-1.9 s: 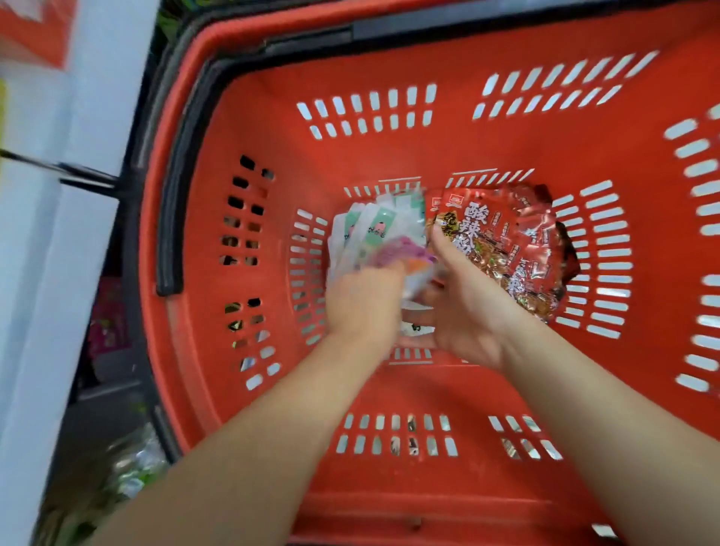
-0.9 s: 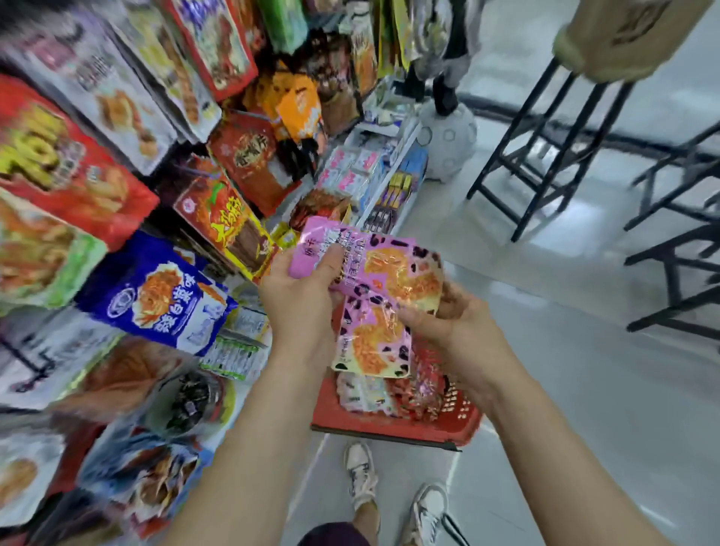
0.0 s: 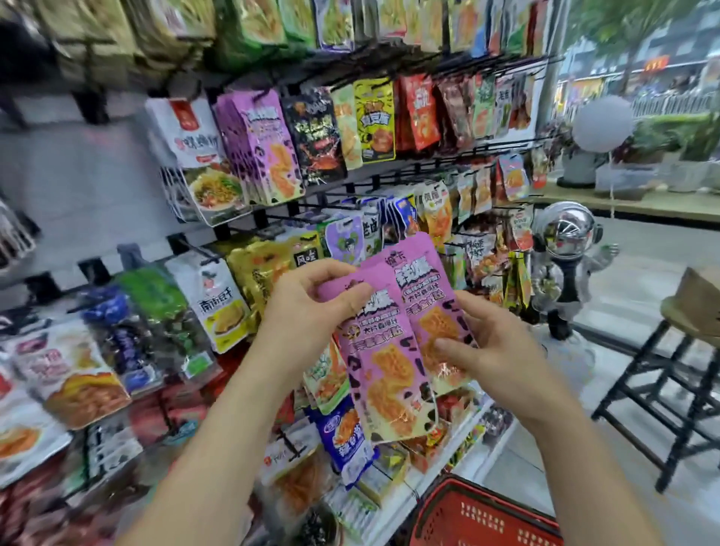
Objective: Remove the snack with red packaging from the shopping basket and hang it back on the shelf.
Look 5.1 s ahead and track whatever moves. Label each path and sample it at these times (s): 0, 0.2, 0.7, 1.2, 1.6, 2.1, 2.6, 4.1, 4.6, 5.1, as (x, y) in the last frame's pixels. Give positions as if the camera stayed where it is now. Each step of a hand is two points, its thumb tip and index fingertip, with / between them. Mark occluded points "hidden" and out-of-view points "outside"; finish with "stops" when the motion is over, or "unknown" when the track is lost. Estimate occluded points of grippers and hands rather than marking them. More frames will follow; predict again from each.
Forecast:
pink snack packet: (431, 313) (379, 292) (318, 201) (293, 144) (276, 148) (272, 150) (269, 146) hidden hidden hidden
pink snack packet: (382, 355) (326, 324) (260, 220) (252, 178) (247, 194) (249, 215) (240, 217) (299, 147) (290, 147) (277, 148)
left hand: (371, 286)/(365, 284) (325, 258)/(320, 257) (254, 166)/(265, 147) (269, 91)/(267, 60) (268, 117)/(250, 73) (280, 149)/(224, 102) (274, 151)/(223, 107) (276, 89)/(278, 77) (267, 82)/(267, 68) (272, 138)/(233, 73)
right hand: (430, 337)/(422, 285) (378, 289)/(368, 263) (294, 138)/(297, 136) (273, 81)/(274, 81) (271, 93)/(276, 94) (275, 137)/(278, 130) (260, 127)/(268, 74) (289, 97)/(285, 78) (285, 91)/(280, 71) (276, 116)/(280, 77)

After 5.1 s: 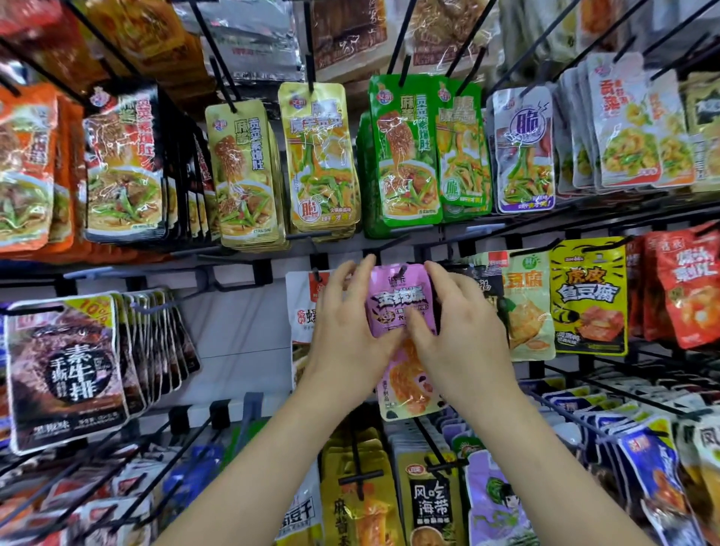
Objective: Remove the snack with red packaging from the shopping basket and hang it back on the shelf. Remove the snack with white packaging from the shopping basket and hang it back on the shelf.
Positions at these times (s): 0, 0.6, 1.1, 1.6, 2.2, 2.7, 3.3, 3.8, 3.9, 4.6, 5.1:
left hand: (402, 324)/(368, 251) (407, 331)/(386, 258) (405, 339)/(372, 263) (411, 353)/(382, 259) (384, 379)/(394, 356) outside unknown
right hand: (408, 302)/(425, 253) (409, 353)/(426, 291) (382, 396)/(426, 299) (388, 418)/(430, 307) (486, 394)/(471, 371) outside unknown

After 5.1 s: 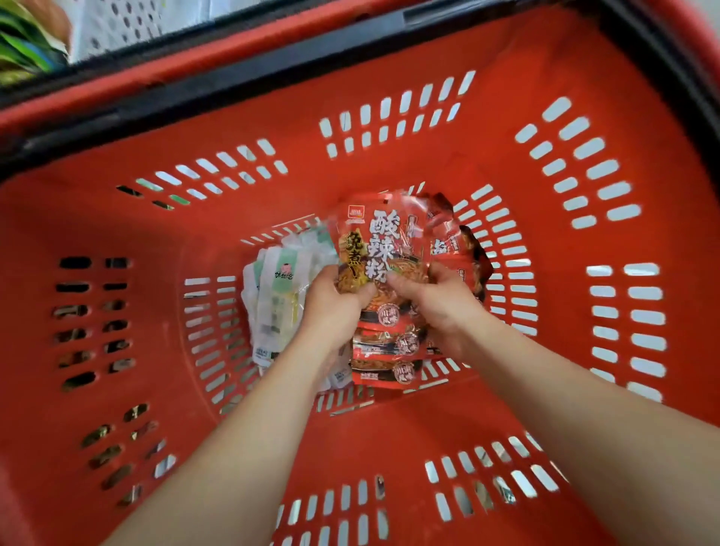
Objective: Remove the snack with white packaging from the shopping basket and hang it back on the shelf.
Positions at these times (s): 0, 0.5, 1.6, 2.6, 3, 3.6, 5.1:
red noodle snack packet: (382, 257) (321, 330) hidden hidden hidden hidden hidden
left hand: (376, 285)/(362, 267) (379, 265)/(138, 89) unknown
right hand: (382, 278)/(393, 268) (386, 398)/(393, 224) unknown

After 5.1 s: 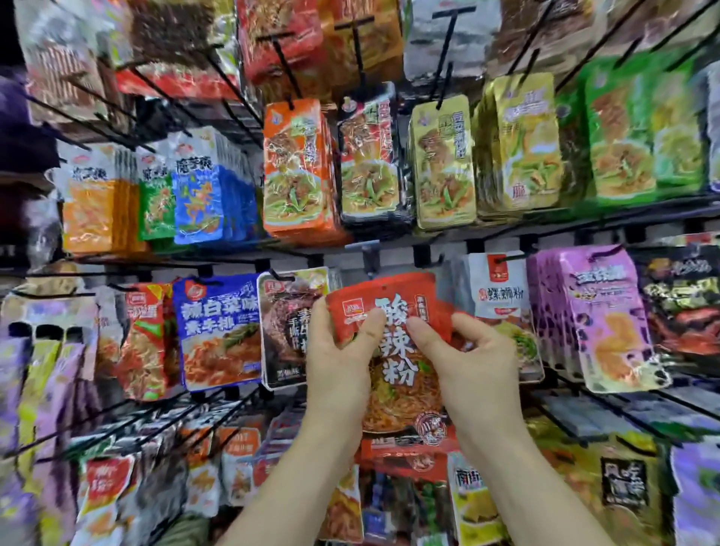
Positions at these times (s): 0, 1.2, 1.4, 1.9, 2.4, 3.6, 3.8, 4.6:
red noodle snack packet: (391, 360) (375, 342) (369, 344) (377, 337) (375, 324) hidden hidden hidden
red noodle snack packet: (405, 464) (434, 390) (431, 380) (463, 359) (451, 371) (369, 360) (382, 351) (367, 342)
left hand: (382, 309)/(364, 291) (376, 269)/(366, 263) (376, 272)/(376, 269) (374, 287)/(370, 273) (354, 281)/(372, 267) (357, 295)/(356, 284) (369, 281)/(371, 280) (369, 276)/(366, 265)
right hand: (405, 317)/(406, 319) (421, 294)/(414, 304) (427, 298)/(434, 334) (477, 290)/(485, 332) (476, 297)/(495, 347) (453, 319)/(429, 322) (430, 311)/(414, 315) (437, 312)/(427, 301)

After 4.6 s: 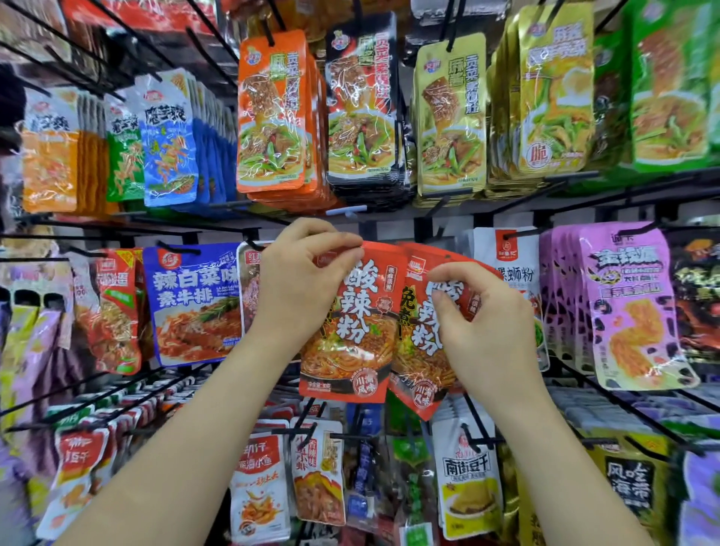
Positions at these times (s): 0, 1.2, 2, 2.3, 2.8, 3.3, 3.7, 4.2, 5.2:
red noodle snack packet: (352, 323) (369, 281) (369, 281) (369, 281) hidden hidden hidden hidden hidden
red noodle snack packet: hidden hidden (464, 320) (432, 342) (378, 321) (366, 310) (367, 289) (362, 258) hidden
red noodle snack packet: (428, 329) (440, 332) (373, 306) (302, 358) (294, 386) (306, 382) (313, 398) (364, 368) (367, 317)
left hand: (358, 249)/(355, 236) (438, 318)/(426, 258) (351, 276)/(355, 232) (305, 300)/(333, 259) (341, 271)/(356, 231) (363, 285)/(358, 262) (333, 290)/(359, 287) (347, 272)/(353, 260) (373, 315)/(353, 244)
right hand: (433, 292)/(422, 279) (429, 315)/(452, 296) (473, 266)/(469, 260) (436, 271)/(460, 242) (384, 257)/(371, 230) (363, 280)/(374, 238) (376, 280)/(374, 239) (380, 292)/(372, 263) (374, 288)/(371, 242)

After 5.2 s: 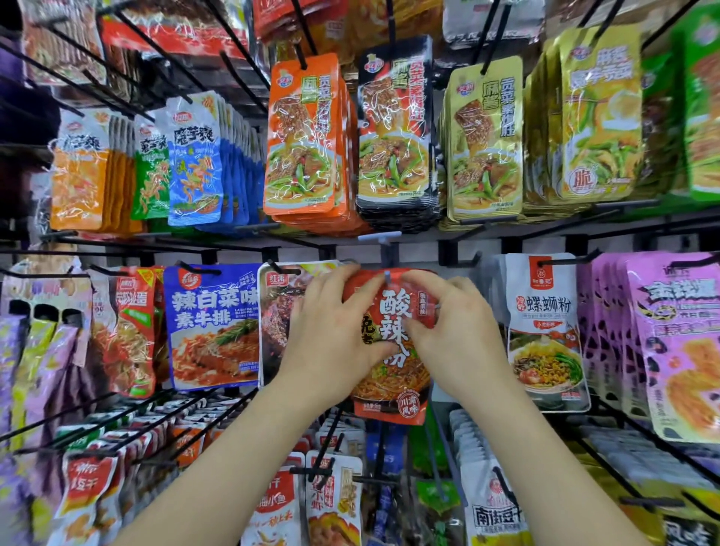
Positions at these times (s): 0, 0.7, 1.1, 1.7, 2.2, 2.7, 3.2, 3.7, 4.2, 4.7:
red noodle snack packet: (391, 346) (396, 332) (393, 321) (391, 316) (388, 316) (388, 316) hidden hidden hidden hidden
left hand: (398, 344)/(379, 268) (365, 346)/(370, 284) (373, 328)/(377, 296) (360, 343)/(366, 319) (359, 363)/(365, 322) (382, 541)/(415, 522) unknown
right hand: (400, 315)/(398, 266) (406, 301)/(418, 278) (405, 294)/(417, 268) (396, 321)/(388, 275) (400, 329)/(396, 274) outside/(506, 516) unknown

